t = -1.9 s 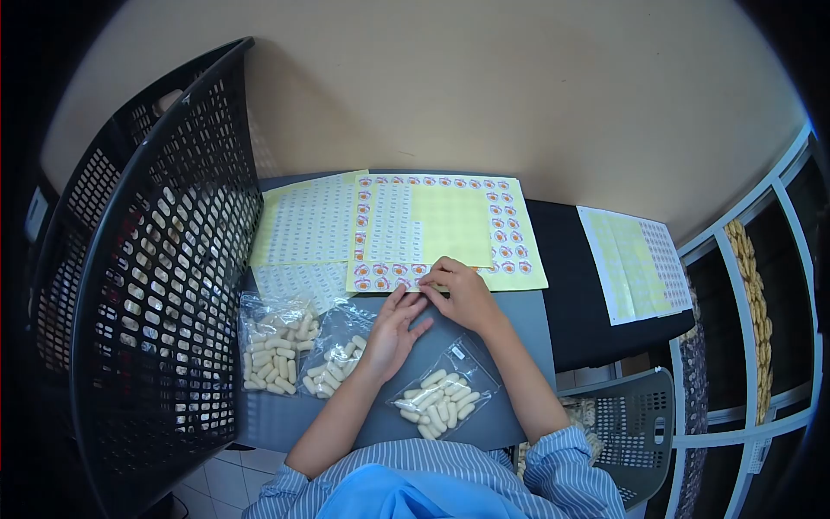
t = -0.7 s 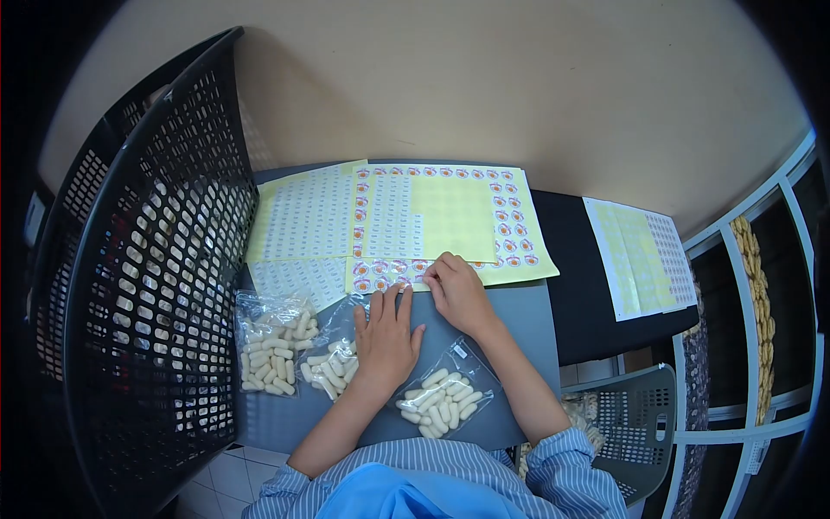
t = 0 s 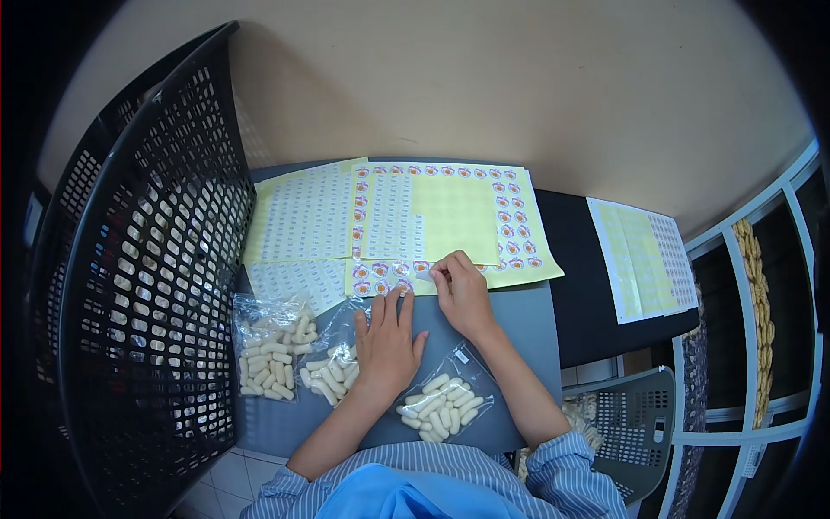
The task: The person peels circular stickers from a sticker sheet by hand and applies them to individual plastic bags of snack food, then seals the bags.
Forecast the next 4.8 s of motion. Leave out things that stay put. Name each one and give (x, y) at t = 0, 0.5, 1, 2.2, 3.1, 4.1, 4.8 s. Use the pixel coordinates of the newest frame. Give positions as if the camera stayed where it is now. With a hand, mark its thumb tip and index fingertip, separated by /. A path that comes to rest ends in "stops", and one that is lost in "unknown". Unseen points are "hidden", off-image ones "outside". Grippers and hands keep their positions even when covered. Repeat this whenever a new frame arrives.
clear bag of white snacks: (442, 401) (442, 401) (451, 404) (453, 344) (455, 343) (625, 423) hidden
clear bag of white snacks: (332, 362) (332, 362) (332, 362) (332, 362) (332, 362) (357, 363) (427, 337)
round pink and orange sticker: (425, 275) (437, 261) (516, 357) (461, 346) (462, 348) hidden hidden
left hand: (423, 335)/(407, 292) (422, 334)/(407, 291) (454, 396)/(441, 360) (448, 330)/(456, 316) (455, 336)/(455, 309) (365, 368)/(322, 307) (441, 344)/(405, 296)
right hand: (435, 272)/(438, 274) (447, 263)/(447, 264) (525, 361)/(525, 355) (467, 356)/(470, 352) (469, 358)/(466, 338) (616, 431)/(638, 427) (479, 337)/(489, 301)

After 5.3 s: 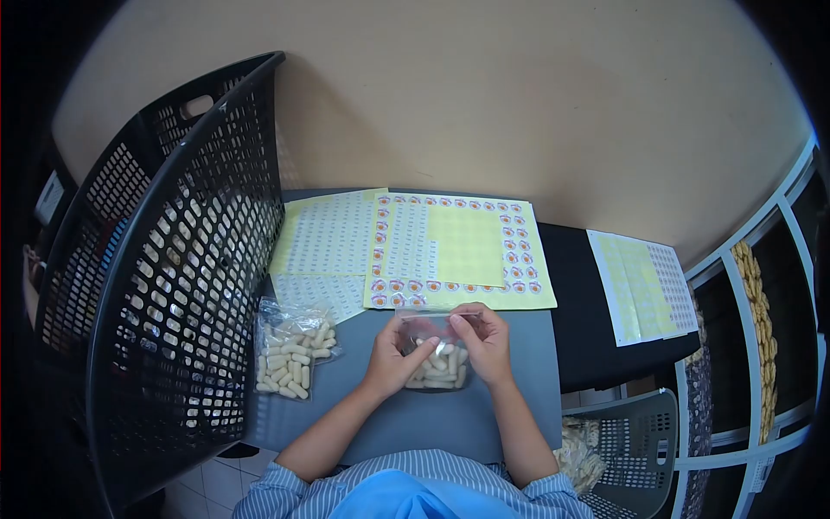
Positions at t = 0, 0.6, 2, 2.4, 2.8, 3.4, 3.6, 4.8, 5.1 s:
clear bag of white snacks: (437, 352) (421, 373) (438, 368) stops
yellow sheet of small white labels: (445, 244) (445, 244) (445, 244) (445, 244) (444, 236) (422, 210) (427, 211) (395, 213) (424, 209)
small white label: hidden hidden hidden hidden hidden (436, 207) (436, 207) (483, 215) (473, 241)
left hand: (435, 338)/(428, 325) (423, 339)/(406, 302) (410, 325)/(397, 275) (387, 262)/(376, 238) (371, 252)/(369, 242) (407, 239)/(414, 229) (421, 251)/(425, 235) (404, 242)/(401, 223) (403, 222)/(413, 216)
right hand: (452, 320)/(450, 313) (431, 338)/(431, 331) (455, 326)/(452, 306) (429, 280)/(440, 242) (436, 262)/(438, 249) (447, 238)/(448, 220) (457, 230)/(461, 210) (476, 225)/(474, 214) (473, 231)/(531, 212)

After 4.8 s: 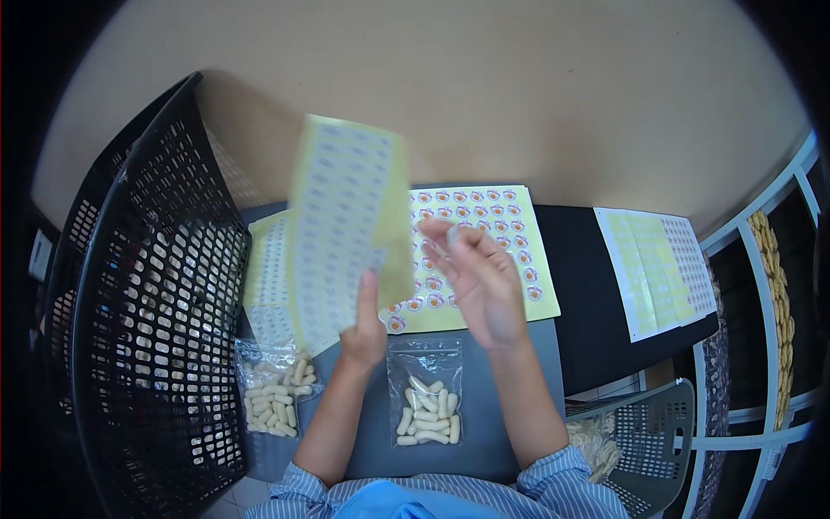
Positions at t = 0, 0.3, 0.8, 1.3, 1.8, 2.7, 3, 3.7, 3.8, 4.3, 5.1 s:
clear bag of white snacks: (427, 397) (427, 397) (427, 397) (428, 397) (427, 404) (414, 394) (405, 391) (418, 429) stops
yellow sheet of small white labels: (359, 227) (394, 215) (421, 251) stops
small white label: (453, 235) (443, 270) (428, 322) (416, 364) (409, 364) (374, 359) (378, 347) (423, 378) stops
left hand: (362, 275)/(360, 247) (361, 247)/(377, 233) (408, 384)/(383, 341) (401, 374)/(418, 355) (398, 377)/(417, 358) (376, 362)/(387, 359) (359, 348)/(380, 346) (376, 363)/(373, 335) (376, 364)/(375, 337) (376, 366)/(379, 339) (381, 369)/(379, 338)
right hand: (442, 254)/(439, 237) (449, 247)/(523, 209) (475, 246)/(493, 219) (428, 374)/(432, 374) (416, 374)/(427, 379) (415, 375)/(446, 329) (416, 373)/(442, 322) (398, 341)/(395, 328) (398, 340)/(396, 331) (399, 331)/(400, 327) (403, 319)/(406, 318)

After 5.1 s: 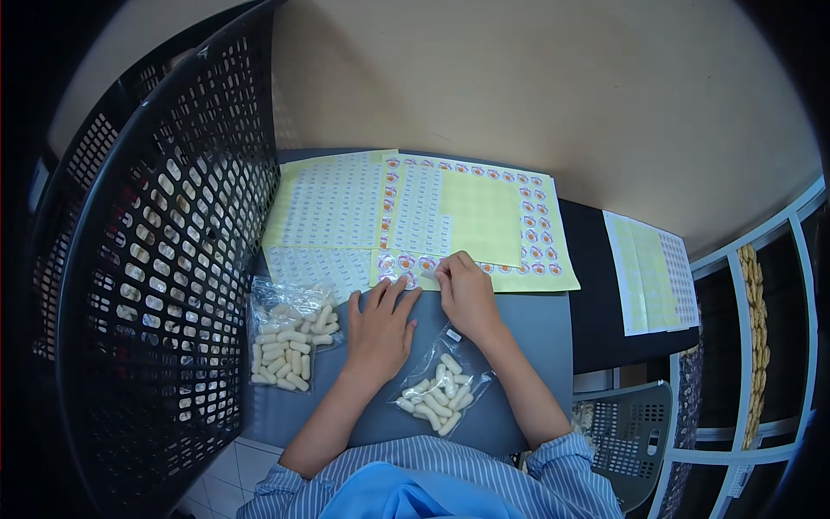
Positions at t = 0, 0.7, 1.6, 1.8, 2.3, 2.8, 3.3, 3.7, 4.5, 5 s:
clear bag of white snacks: (441, 387) (441, 387) (459, 325) (461, 327) (457, 326) (454, 317) (448, 322) (552, 357) hidden hidden
clear bag of white snacks: (280, 348) (280, 348) (280, 348) (280, 348) (280, 348) (280, 348) (280, 348) (280, 348) (403, 338) (437, 343)
round pink and orange sticker: (429, 275) (447, 264) (525, 293) (471, 332) (461, 331) (454, 326) (453, 334) hidden hidden hidden
left hand: (412, 322)/(416, 290) (412, 323)/(415, 290) (451, 335)/(447, 309) (451, 333)/(451, 308) (446, 330)/(451, 308) (452, 333)/(447, 300) (445, 325)/(444, 311) (462, 393)/(459, 335) (414, 364)/(370, 315) (437, 314)/(429, 285)
right hand: (441, 274)/(442, 274) (455, 268)/(461, 266) (519, 308)/(532, 299) (480, 341)/(484, 338) (474, 344)/(472, 336) (465, 342)/(467, 318) (461, 343)/(465, 313) (563, 375)/(585, 363) (609, 373)/(630, 351) (454, 315)/(451, 302)

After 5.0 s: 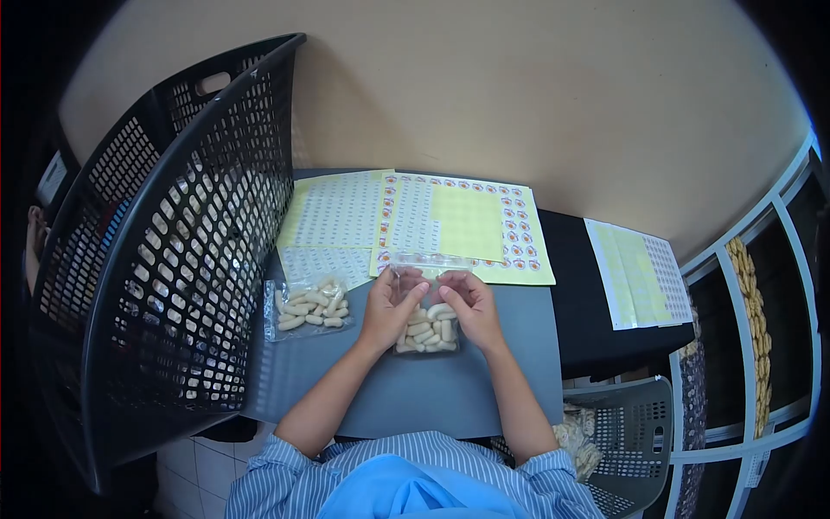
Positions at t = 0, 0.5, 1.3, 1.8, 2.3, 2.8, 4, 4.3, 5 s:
clear bag of white snacks: (427, 315) (432, 330) (425, 334) (424, 329) (429, 328) (435, 338) stops
small white label: hidden hidden hidden hidden hidden hidden (438, 225) (438, 223) (446, 201)
left hand: (425, 289)/(418, 265) (430, 295)/(426, 287) (424, 297)/(403, 268) (417, 288)/(394, 258) (406, 282)/(392, 237) (405, 278)/(400, 245) (429, 245)/(416, 214) stops
right hand: (440, 289)/(438, 280) (442, 293)/(443, 285) (432, 296)/(435, 291) (440, 292)/(440, 288) (453, 288)/(445, 284) (465, 261)/(460, 251) (439, 228)/(444, 217) (440, 226)/(443, 217) (450, 214)/(453, 205)

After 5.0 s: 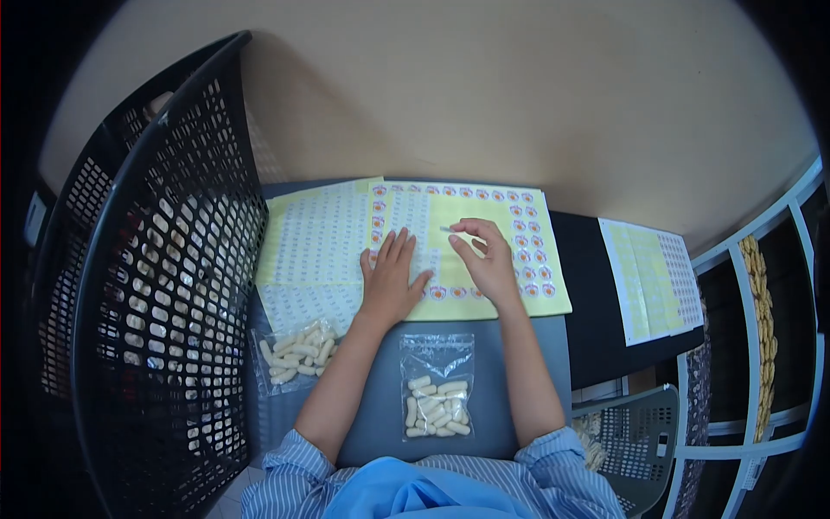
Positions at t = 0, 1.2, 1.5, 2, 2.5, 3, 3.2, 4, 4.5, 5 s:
clear bag of white snacks: (437, 392) (453, 371) (455, 374) (454, 375) (453, 378) (444, 374) (444, 375) (451, 421) stops
small white label: (446, 228) (447, 338) (444, 341) (439, 342) (436, 340) (433, 338) (432, 338) (446, 375) stops
left hand: (425, 274)/(409, 238) (431, 339)/(456, 323) (432, 345)/(455, 325) (432, 347)/(455, 325) (435, 349)/(459, 332) (421, 337)/(441, 329) (418, 334)/(445, 332) (382, 329)/(378, 311) (381, 325)/(377, 319) unknown
right hand: (451, 245)/(455, 232) (457, 346)/(460, 343) (455, 347)/(459, 344) (449, 349)/(454, 348) (448, 352)/(461, 354) (470, 339)/(485, 315) (476, 336)/(485, 307) (413, 332)/(412, 314) (404, 324)/(402, 318) (402, 317)/(406, 315)

